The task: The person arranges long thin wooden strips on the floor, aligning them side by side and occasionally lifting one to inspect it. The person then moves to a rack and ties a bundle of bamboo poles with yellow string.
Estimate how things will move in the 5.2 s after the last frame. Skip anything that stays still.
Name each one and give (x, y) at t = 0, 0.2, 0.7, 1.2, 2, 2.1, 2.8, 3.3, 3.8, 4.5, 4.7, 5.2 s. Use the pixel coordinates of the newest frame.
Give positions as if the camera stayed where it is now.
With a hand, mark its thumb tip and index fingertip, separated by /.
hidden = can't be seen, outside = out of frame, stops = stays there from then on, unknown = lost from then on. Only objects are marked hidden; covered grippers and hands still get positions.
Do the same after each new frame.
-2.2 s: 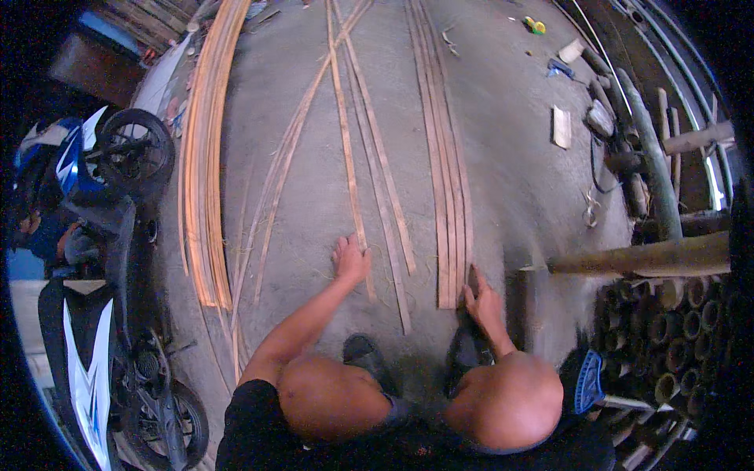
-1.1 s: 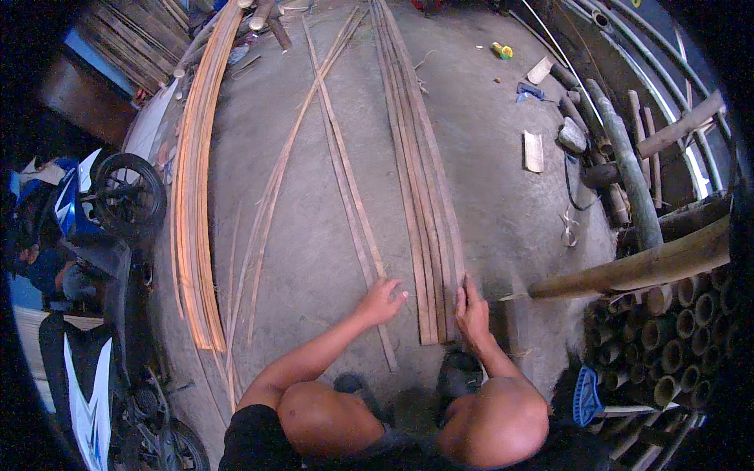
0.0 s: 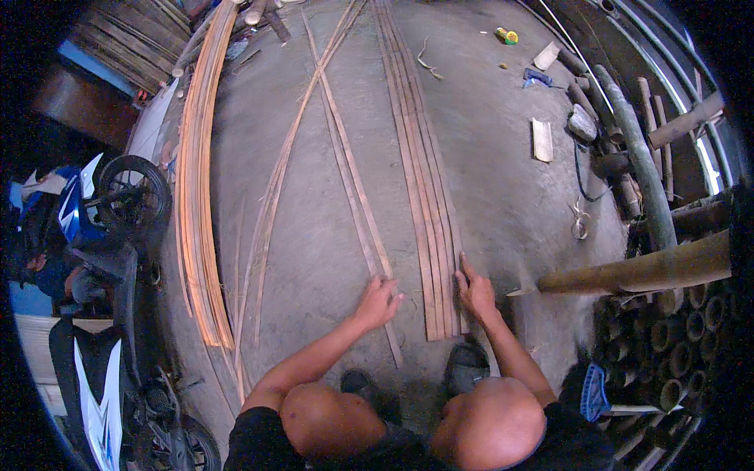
yellowish bamboo strip: (438, 171) (435, 170) (438, 170) (440, 172) (446, 183) (447, 184) (441, 183) (403, 172) (398, 169) (383, 192) (380, 193) (395, 174)
left hand: (401, 298)/(396, 280) (391, 296)/(387, 278) (364, 289)/(359, 275) (362, 293)/(356, 280) (360, 298)/(355, 284) (360, 298)/(355, 284) (363, 293)/(356, 278) (377, 296)/(371, 278) (382, 301)/(377, 284) (386, 263)/(392, 263) (385, 263)/(391, 266) (351, 250)/(357, 252)
right hand: (458, 274)/(464, 253) (457, 273)/(463, 252) (462, 278)/(467, 259) (461, 280)/(465, 263) (462, 290)/(468, 275) (464, 289)/(468, 276) (455, 289)/(464, 271) (430, 298)/(434, 280) (421, 300)/(426, 283) (402, 345)/(403, 333) (401, 349)/(400, 336) (422, 328)/(423, 315)

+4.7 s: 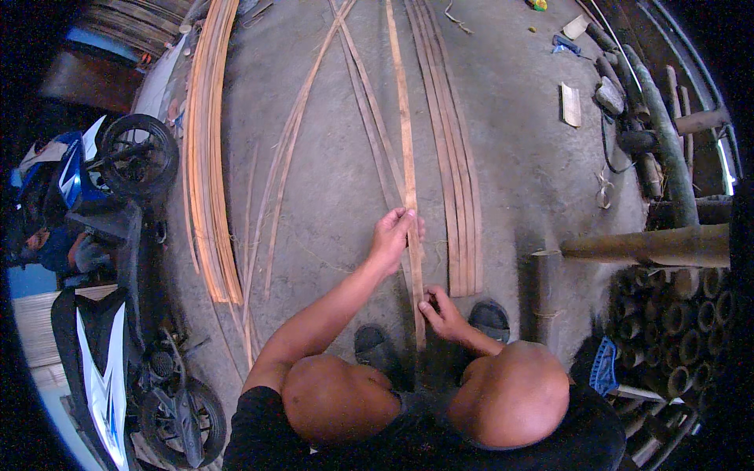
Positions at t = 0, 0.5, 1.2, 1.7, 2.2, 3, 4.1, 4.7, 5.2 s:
yellowish bamboo strip: (406, 139) (415, 119) (468, 109) (476, 113) (482, 108) (496, 124) stops
pale thin bamboo strip: (285, 157) (285, 157) (308, 135) (365, 97) (424, 111) (434, 138) (446, 134) (470, 120) (477, 121)
pale thin bamboo strip: (381, 130) (381, 130) (381, 130) (381, 130) (381, 130) (381, 130) (377, 130) (362, 116) (362, 116)
left hand: (411, 211)/(415, 214) (372, 197)/(378, 200) (283, 256)/(277, 255) (356, 216)/(358, 218) (432, 221)/(432, 222) (435, 245)/(435, 242) (423, 261)/(421, 253) (442, 257)/(444, 229) (449, 270)/(455, 240)
right hand: (421, 305)/(421, 290) (443, 283)/(445, 270) (493, 249)/(494, 240) (495, 252)/(499, 241) (492, 257)/(499, 241) (444, 285)/(449, 264) (444, 279)/(452, 258) (477, 262)/(483, 246) (489, 256)/(495, 234)

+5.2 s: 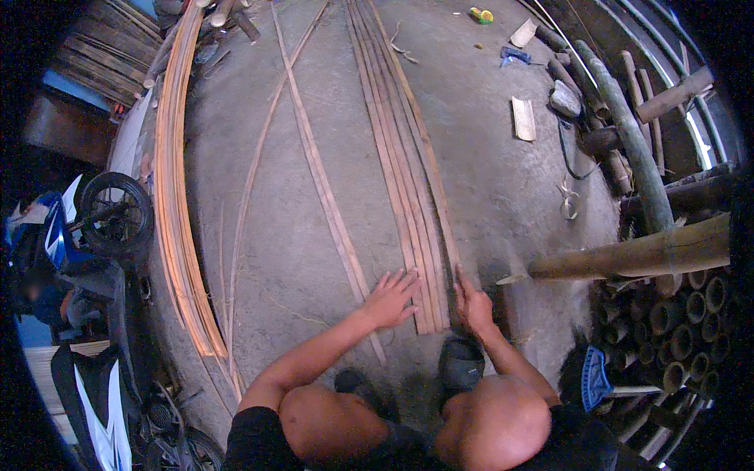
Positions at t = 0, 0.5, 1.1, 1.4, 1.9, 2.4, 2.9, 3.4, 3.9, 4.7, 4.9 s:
yellowish bamboo strip: (430, 159) (430, 159) (438, 157) (433, 153) (425, 148) (400, 152) (415, 154) (430, 158) stops
pale thin bamboo strip: (319, 165) (319, 165) (319, 165) (319, 165) (319, 165) (319, 165) (317, 164) (347, 147) (374, 150) stops
left hand: (415, 308)/(418, 278) (428, 275)/(435, 242) (430, 279)/(439, 252) (429, 279)/(438, 253) (426, 278)/(432, 254) (360, 264)/(341, 246) (362, 270)/(346, 259) (378, 253)/(373, 228) (396, 277)/(394, 266) (391, 275)/(390, 266) (393, 269)/(391, 261)
right hand: (454, 289)/(458, 267) (446, 296)/(449, 272) (460, 287)/(471, 269) (455, 276)/(461, 262) (453, 276)/(456, 259) (443, 279)/(447, 261) (456, 278)/(463, 257) (395, 310)/(404, 282) (402, 300)/(405, 280) (405, 302)/(408, 278) (410, 305)/(414, 285)

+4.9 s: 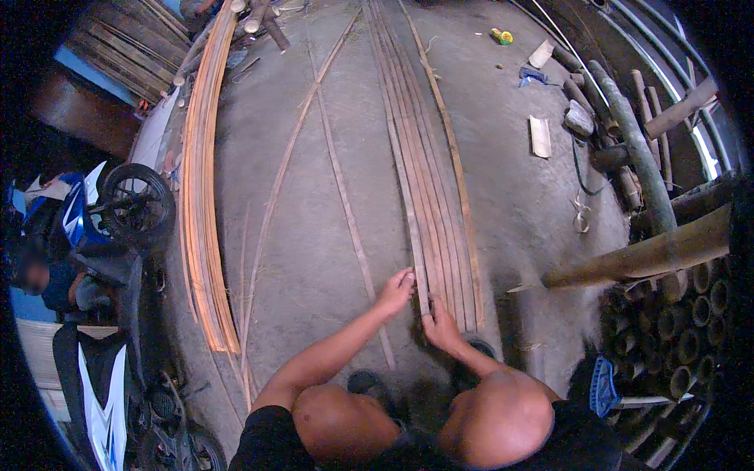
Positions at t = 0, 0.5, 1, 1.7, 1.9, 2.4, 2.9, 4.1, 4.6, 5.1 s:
pale thin bamboo strip: (402, 162) (451, 170) (444, 176) (444, 182) (441, 183) (447, 185) (452, 191) (445, 180) (427, 173) (433, 164)
left hand: (411, 276)/(410, 269) (455, 272)/(454, 246) (448, 283)/(442, 253) (446, 285)/(449, 263) (445, 285)/(450, 263) (445, 284)/(448, 261) (447, 266)/(450, 239) (445, 245)/(444, 226) (415, 251)/(406, 242) (414, 279)/(405, 261)
right hand: (426, 311)/(431, 292) (467, 301)/(475, 278) (456, 310)/(460, 287) (456, 309)/(459, 285) (456, 309)/(461, 283) (468, 305)/(474, 296) (471, 309)/(475, 301) (469, 313)/(473, 305) (452, 310)/(457, 292) (453, 300)/(458, 278)

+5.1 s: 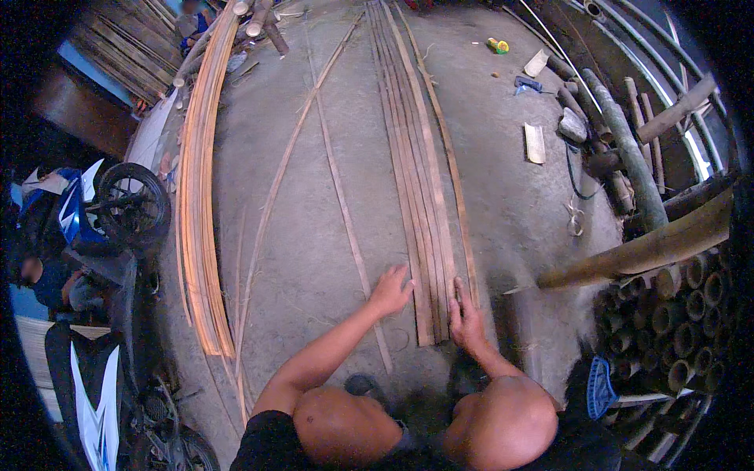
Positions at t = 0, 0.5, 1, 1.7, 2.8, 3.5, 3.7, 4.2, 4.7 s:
yellowish bamboo strip: (454, 167) (454, 167) (454, 167) (454, 167) (434, 176) (384, 179) (380, 175) (387, 188) (386, 189)
pale thin bamboo strip: (432, 168) (391, 177) (389, 179) (396, 190) (389, 180) stops
left hand: (411, 283)/(402, 264) (398, 275)/(392, 263) (398, 285)/(395, 262) (404, 283)/(400, 262) (407, 283)/(393, 266) (396, 282)/(388, 269) (400, 282)/(393, 264) stops
right hand: (451, 302)/(455, 281) (412, 310)/(412, 294) (408, 318)/(410, 297) (427, 324)/(424, 306) (456, 289)/(464, 269) (406, 307)/(411, 291) (405, 305)/(408, 287) (417, 313)/(417, 297) (413, 315)/(413, 296)

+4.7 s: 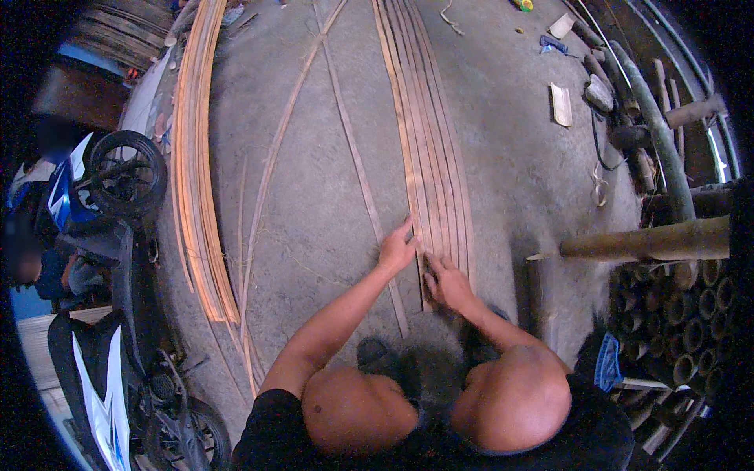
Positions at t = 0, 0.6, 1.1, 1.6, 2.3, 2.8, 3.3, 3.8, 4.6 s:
greyish thin bamboo strip: (272, 155) (272, 155) (272, 155) (278, 166) (287, 145) (333, 131) (395, 119) (443, 130) (460, 141)
left hand: (419, 237)/(408, 214) (388, 231)/(372, 221) (266, 253)/(256, 251) (259, 266)/(253, 263) (265, 259)/(263, 262) (325, 241)/(330, 243) (404, 232)/(409, 233) (448, 252)/(441, 223) (467, 262)/(466, 231)
right hand: (431, 276)/(431, 254) (407, 301)/(409, 279) (403, 311)/(403, 290) (407, 307)/(410, 288) (406, 308)/(407, 288) (405, 305)/(406, 287) (416, 280)/(406, 286) (467, 273)/(465, 271) (476, 288)/(483, 267)

